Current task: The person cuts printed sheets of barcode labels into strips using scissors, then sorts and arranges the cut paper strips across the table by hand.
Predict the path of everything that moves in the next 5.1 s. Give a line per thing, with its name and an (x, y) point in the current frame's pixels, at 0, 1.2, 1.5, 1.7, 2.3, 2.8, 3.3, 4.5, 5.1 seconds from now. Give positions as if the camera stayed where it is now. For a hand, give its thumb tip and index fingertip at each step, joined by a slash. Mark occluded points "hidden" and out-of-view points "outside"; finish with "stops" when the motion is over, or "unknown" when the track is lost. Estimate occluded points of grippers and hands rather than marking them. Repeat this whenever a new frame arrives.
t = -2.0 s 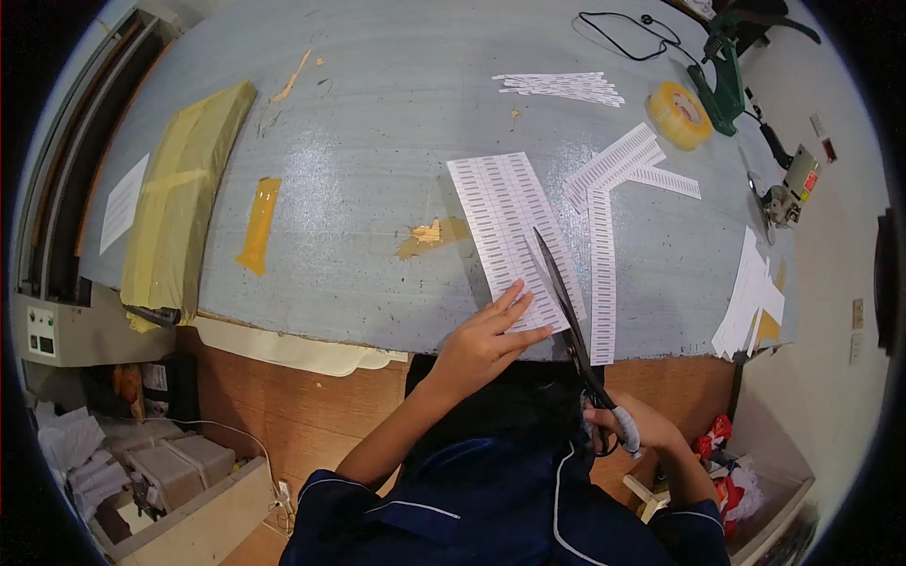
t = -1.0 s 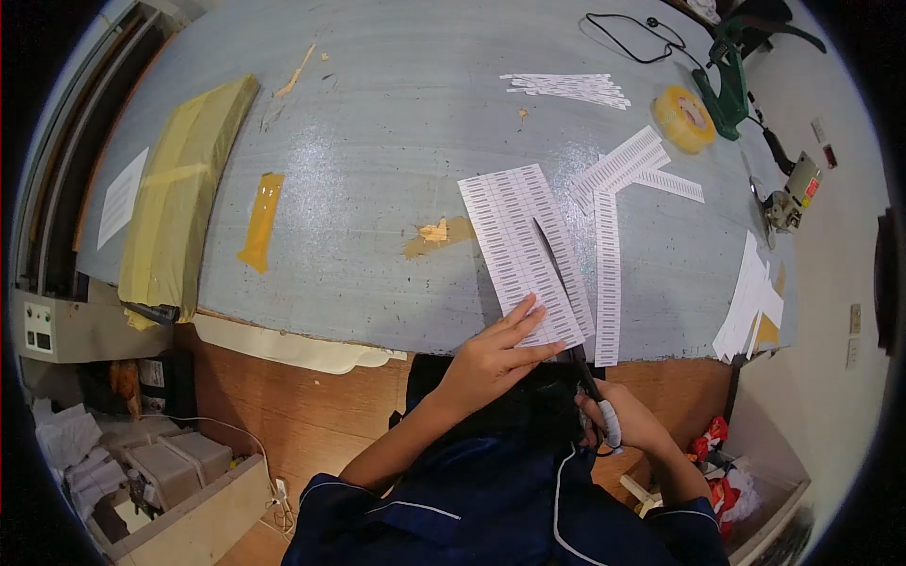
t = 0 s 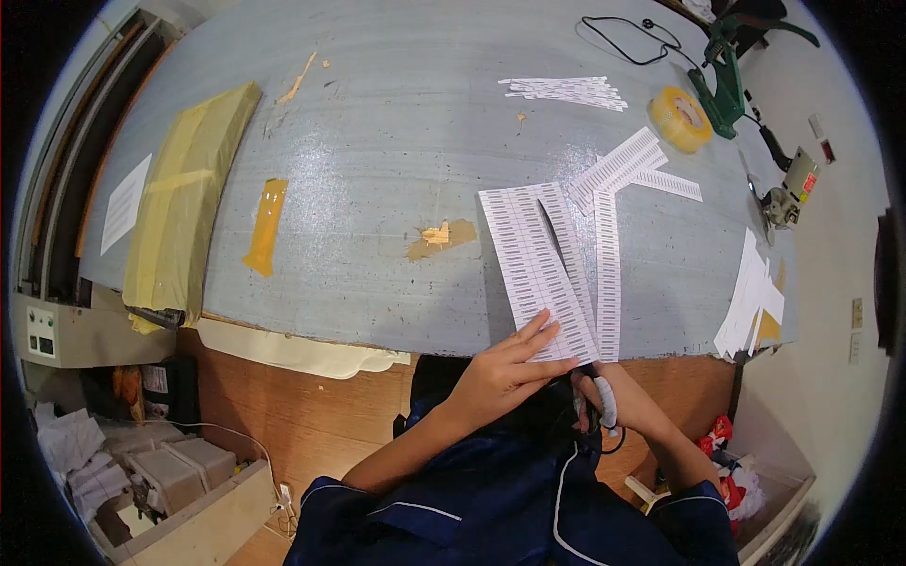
large black scissors: (582, 347) (580, 320) (584, 321) (595, 332) (591, 350) (580, 332) (586, 271) (601, 302) (586, 362)
printed label sheet, trimmed to a strip: hidden (538, 226) (534, 235) (546, 277) (528, 272) (532, 277) (553, 288) (538, 254) (472, 235)
right hand: (574, 378)/(568, 375) (586, 365)/(580, 374) (589, 369)/(579, 379) (591, 369)/(578, 380) (592, 382)/(575, 390) (578, 360)/(565, 363) (589, 373)/(577, 328) (597, 337)/(581, 332) (616, 423)/(577, 419)

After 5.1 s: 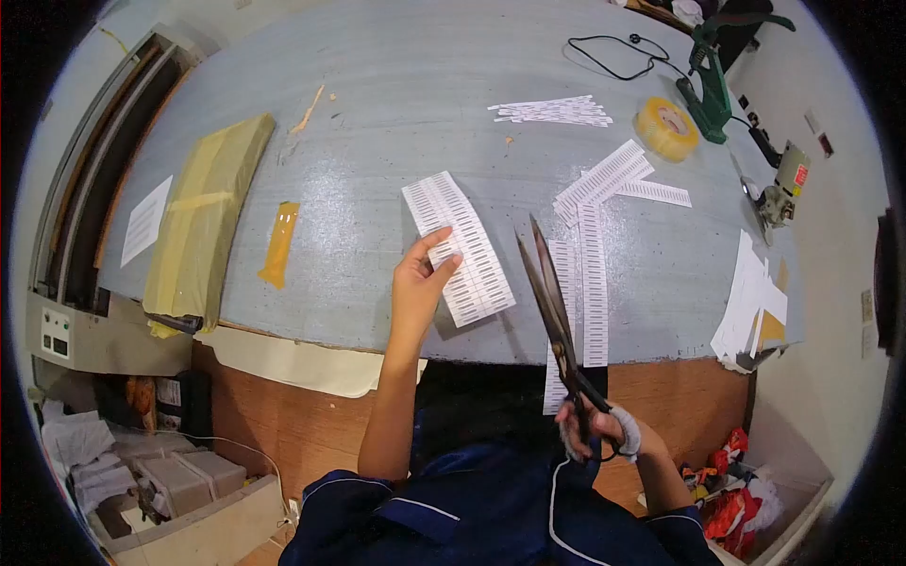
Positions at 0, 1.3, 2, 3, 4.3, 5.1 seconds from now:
printed label sheet, trimmed to a strip: (459, 248) (486, 240) (509, 235) (512, 230) (522, 218) (444, 160)
left hand: (460, 261)/(449, 228) (508, 298)/(495, 254) (522, 296)/(495, 226) (527, 303)/(499, 220) (503, 236)/(492, 178) (464, 230)/(444, 156)
right hand: (595, 418)/(561, 418) (574, 431)/(575, 430) (573, 443)/(565, 415) (574, 452)/(588, 430) (569, 468)/(577, 432) (599, 467)/(564, 412)

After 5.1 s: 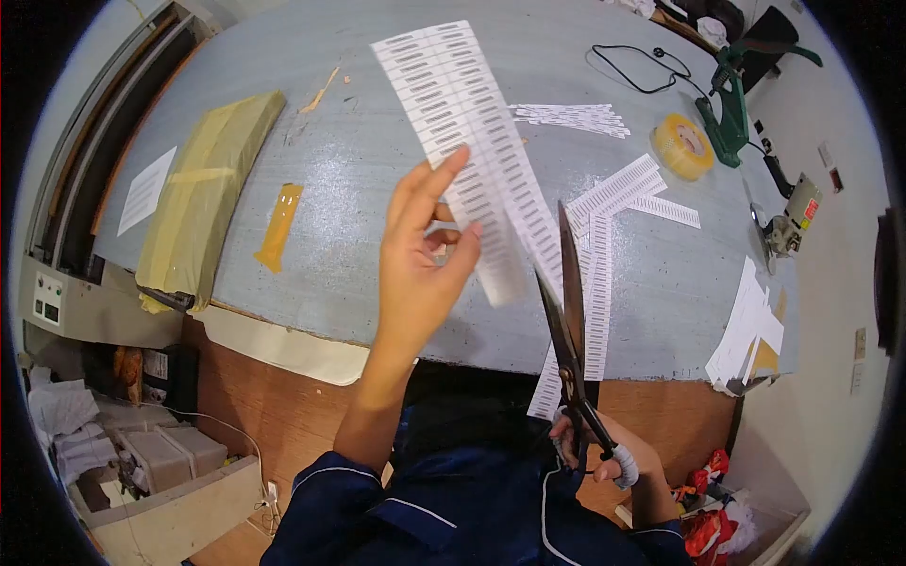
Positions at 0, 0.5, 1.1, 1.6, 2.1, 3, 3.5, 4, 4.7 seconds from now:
large black scissors: (572, 371) (557, 372) (571, 352) (571, 345) (557, 355) (566, 348) (570, 344) stops
printed label sheet, trimmed to a strip: (464, 158) (514, 187) (537, 232) (538, 220) (531, 217) (528, 228) (530, 226) (531, 221) (531, 218)
left hand: (477, 234)/(466, 154) (482, 267)/(511, 203) (516, 310)/(522, 210) (514, 307)/(522, 202) (503, 307)/(524, 210) (516, 332)/(518, 210) (526, 331)/(522, 209) (524, 339)/(523, 210) (523, 340)/(521, 213)
right hand: (590, 484)/(558, 425) (577, 489)/(554, 431) (562, 474)/(543, 397) (570, 476)/(549, 397) (565, 484)/(537, 403) (551, 485)/(555, 413) (555, 469)/(558, 417) (549, 453)/(560, 422) (540, 442)/(561, 419)

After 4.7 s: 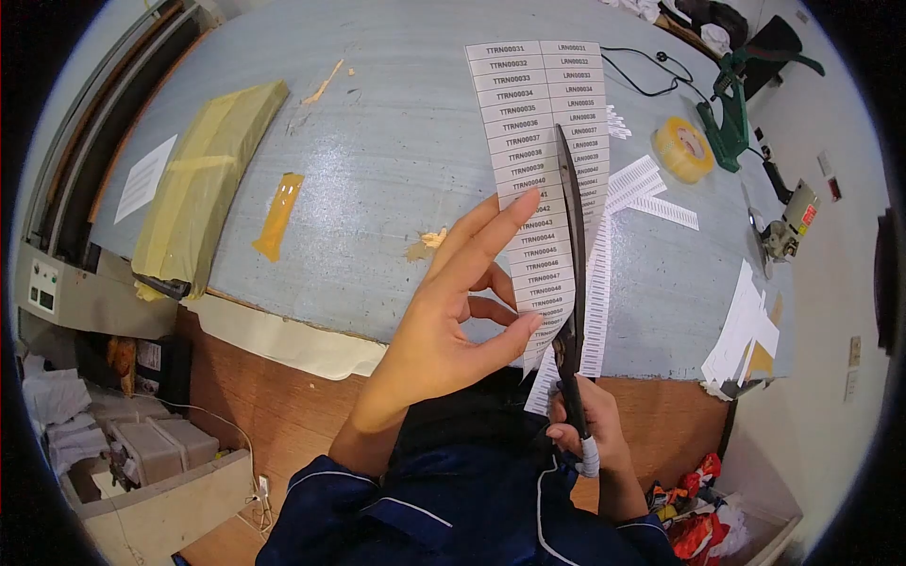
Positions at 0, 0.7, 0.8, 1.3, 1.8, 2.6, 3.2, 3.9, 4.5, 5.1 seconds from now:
large black scissors: (572, 334) (565, 328) (568, 318) (576, 309) (580, 313) (578, 315) (626, 284) (682, 329) (684, 322) (687, 324)
printed label sheet, trimmed to a strip: (538, 207) (529, 220) (529, 225) (540, 244) (542, 261) (544, 260) (477, 243) (564, 269) (556, 257) (514, 246)
printed label strip: (573, 324) (573, 324) (573, 324) (573, 324) (573, 324) (573, 324) (573, 324) (573, 324) (550, 320) (484, 294)
printed label strip: (597, 304) (597, 304) (597, 304) (597, 304) (597, 304) (597, 304) (597, 304) (597, 304) (617, 283) (539, 253)
printed label strip: (627, 177) (627, 177) (627, 177) (627, 177) (627, 177) (627, 177) (627, 177) (627, 177) (627, 177) (668, 171)
printed label strip: (634, 192) (634, 192) (634, 192) (634, 192) (634, 192) (634, 192) (634, 192) (634, 192) (634, 192) (669, 185)
left hand: (527, 329)/(529, 200) (545, 183)/(475, 94) (551, 193)/(494, 107) (561, 237)/(549, 178) (570, 258)/(568, 223) (568, 250)/(571, 233) (498, 189)/(495, 180) (574, 250)/(571, 217) (580, 311)/(567, 261) (546, 305)/(553, 259)
right hand: (539, 435)/(559, 413) (547, 448)/(554, 410) (550, 446)/(556, 404) (558, 452)/(554, 380) (561, 444)/(562, 391) (546, 418)/(564, 392) (662, 328)/(627, 348) (666, 362)/(683, 363) (663, 372)/(683, 364) (569, 221)/(590, 191)

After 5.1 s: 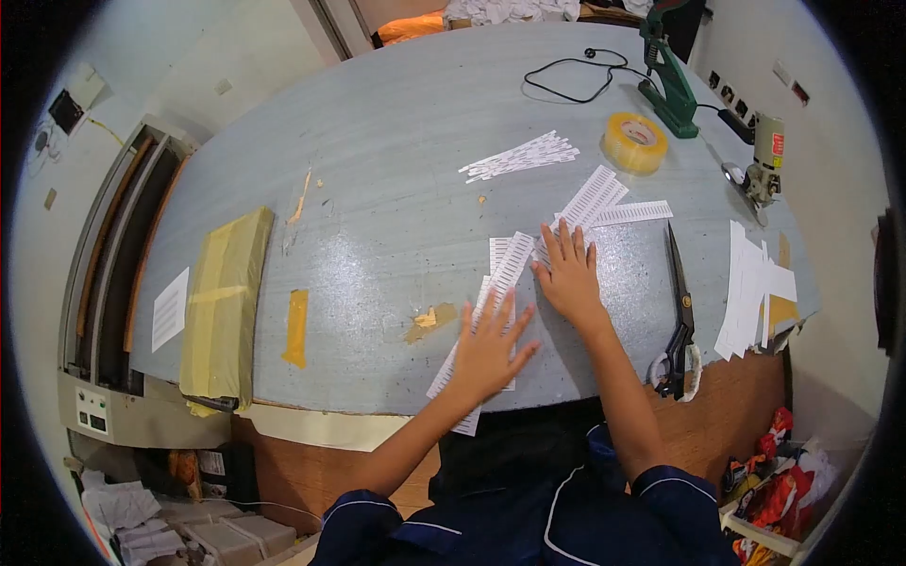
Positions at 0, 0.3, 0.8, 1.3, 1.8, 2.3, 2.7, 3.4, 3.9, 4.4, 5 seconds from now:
printed label sheet, trimmed to a strip: (486, 308) (489, 305) (495, 305) (496, 290) (461, 290) stops
printed label strip: hidden hidden hidden hidden (444, 325) (429, 322) (429, 322) (429, 322) (429, 322) (389, 325) (356, 310)
printed label strip: (580, 202) (585, 232) (570, 267) (595, 293) (603, 280) (553, 308) (495, 358) (472, 364) (398, 343) (367, 332) (344, 311)
printed label strip: (596, 208) (601, 239) (585, 272) (581, 299) stops
printed label strip: (623, 214) (625, 228) (601, 258) stops
left hand: (535, 347)/(530, 305) (518, 307)/(509, 269) (513, 288)/(500, 266) (501, 264)/(489, 256) (442, 260)/(449, 256) (483, 280)/(487, 279) (472, 311)/(489, 306) (461, 323)/(472, 309) (389, 311)/(368, 288) (411, 362)/(398, 332) (374, 346)/(351, 325)
right hand: (537, 264)/(548, 229) (569, 312)/(570, 284) (582, 310)/(606, 291) (618, 310)/(622, 294) (617, 307)/(624, 289) (569, 321)/(574, 296) (502, 391)/(509, 366) (487, 410)/(493, 382) (549, 364)/(555, 340) (569, 348)/(569, 331) (445, 382)/(434, 353)

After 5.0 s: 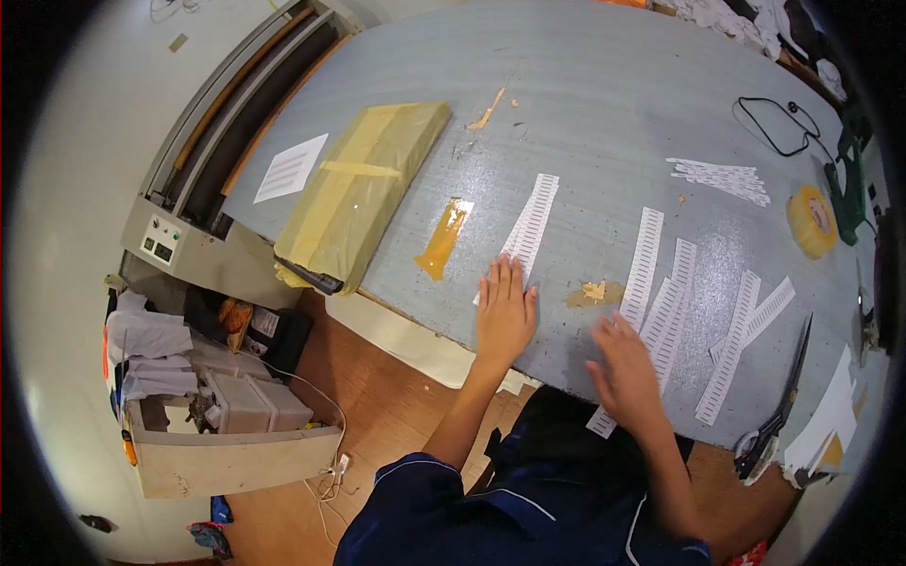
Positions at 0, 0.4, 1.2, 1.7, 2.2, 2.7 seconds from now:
printed label strip: (731, 348) (731, 348) (731, 348) (726, 345) (736, 339) (637, 309)
printed label strip: (757, 320) (757, 320) (757, 320) (757, 320) (757, 311) (748, 301)
printed label strip: hidden hidden (746, 339) (746, 339) (735, 358) (733, 337)
left hand: (528, 292)/(514, 261) (528, 301)/(513, 265) (641, 287)/(623, 255) (639, 293)/(622, 264) (635, 332)/(637, 305) (648, 328)/(648, 299)
right hand: (594, 365)/(599, 332) (548, 353)/(552, 313) (718, 370)/(739, 349) (719, 376)/(737, 372) (742, 376)/(746, 381) (643, 348)/(654, 335)

